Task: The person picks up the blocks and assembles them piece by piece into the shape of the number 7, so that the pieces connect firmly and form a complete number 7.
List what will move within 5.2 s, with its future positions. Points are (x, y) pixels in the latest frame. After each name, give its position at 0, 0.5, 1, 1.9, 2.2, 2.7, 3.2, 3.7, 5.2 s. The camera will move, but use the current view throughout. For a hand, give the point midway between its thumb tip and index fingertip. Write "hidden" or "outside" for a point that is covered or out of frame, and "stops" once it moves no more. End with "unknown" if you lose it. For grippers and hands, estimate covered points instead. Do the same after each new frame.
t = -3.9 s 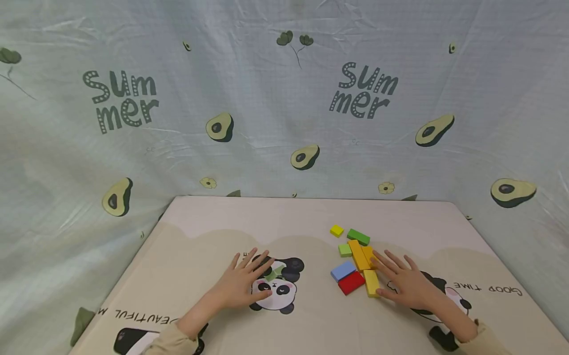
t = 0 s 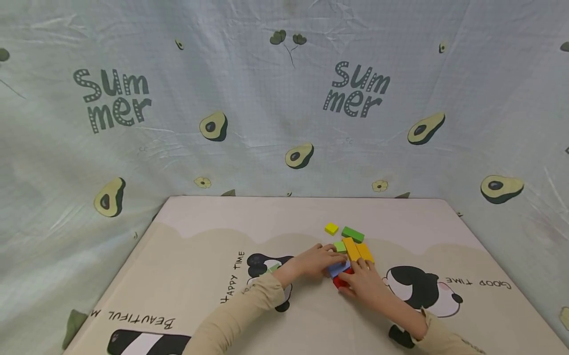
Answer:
light blue block: (340, 267) (339, 268) (338, 268) (312, 271) (299, 274) (285, 281) (279, 284) (277, 287) (277, 289)
left hand: (335, 268) (334, 268) (335, 269) (310, 270) (297, 274) (284, 281) (277, 287) (276, 292) (274, 294)

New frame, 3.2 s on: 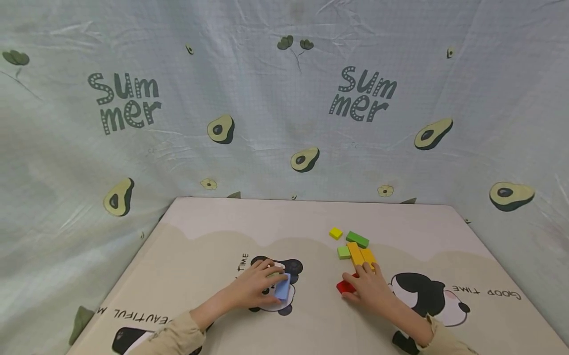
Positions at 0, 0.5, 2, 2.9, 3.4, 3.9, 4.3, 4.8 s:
red block: (346, 286) (345, 286) (345, 286) (345, 286) (336, 281) (317, 270) (311, 269) (299, 268)
right hand: (339, 288) (339, 288) (341, 287) (340, 288) (330, 281) (313, 270) (306, 270) (294, 269)

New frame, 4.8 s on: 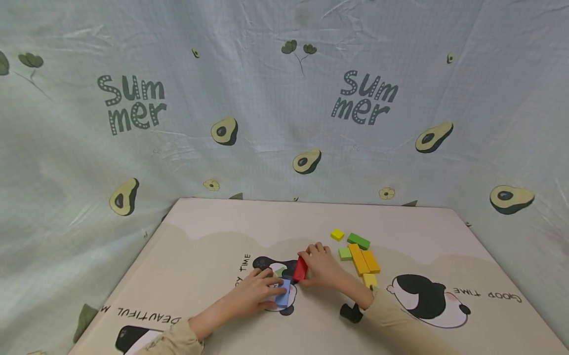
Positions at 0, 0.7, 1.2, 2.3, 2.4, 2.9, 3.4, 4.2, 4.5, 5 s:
red block: (300, 268) (290, 268) stops
right hand: (295, 269) (285, 268) (283, 269) (283, 272) (283, 272) (284, 272) (289, 278) (331, 274) (351, 266) (368, 261)

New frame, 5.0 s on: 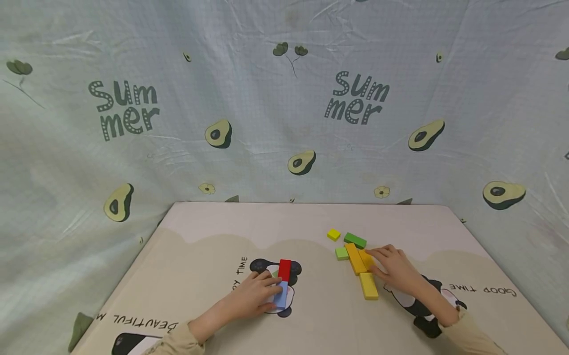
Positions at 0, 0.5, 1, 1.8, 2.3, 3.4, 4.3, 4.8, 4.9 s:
pale yellow rectangular block: (369, 286) (369, 286) (369, 286) (369, 287) (368, 287) (368, 286) (352, 273) (336, 268) (332, 267)
right hand: (364, 260) (367, 267) (364, 278) (362, 288) (361, 288) (361, 288) (345, 275) (329, 271) (326, 270)

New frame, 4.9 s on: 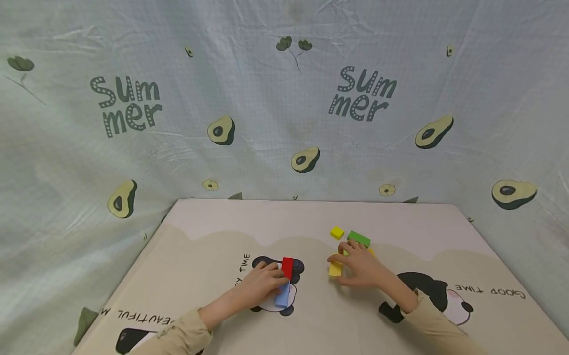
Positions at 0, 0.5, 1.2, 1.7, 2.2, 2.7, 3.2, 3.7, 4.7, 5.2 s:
pale yellow rectangular block: (335, 267) (316, 257) (297, 249) (292, 248) stops
right hand: (329, 269) (309, 259) (292, 252) (288, 251) (286, 252) (289, 252) (287, 252) (291, 252) (295, 252) (300, 252)

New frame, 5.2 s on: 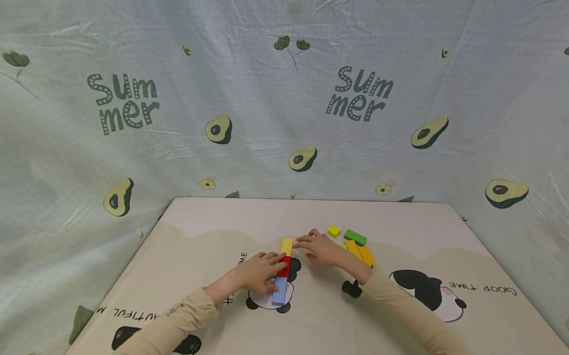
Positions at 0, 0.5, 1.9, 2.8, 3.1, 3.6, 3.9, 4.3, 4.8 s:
right hand: (297, 251) (306, 248) (352, 245) (351, 258) stops

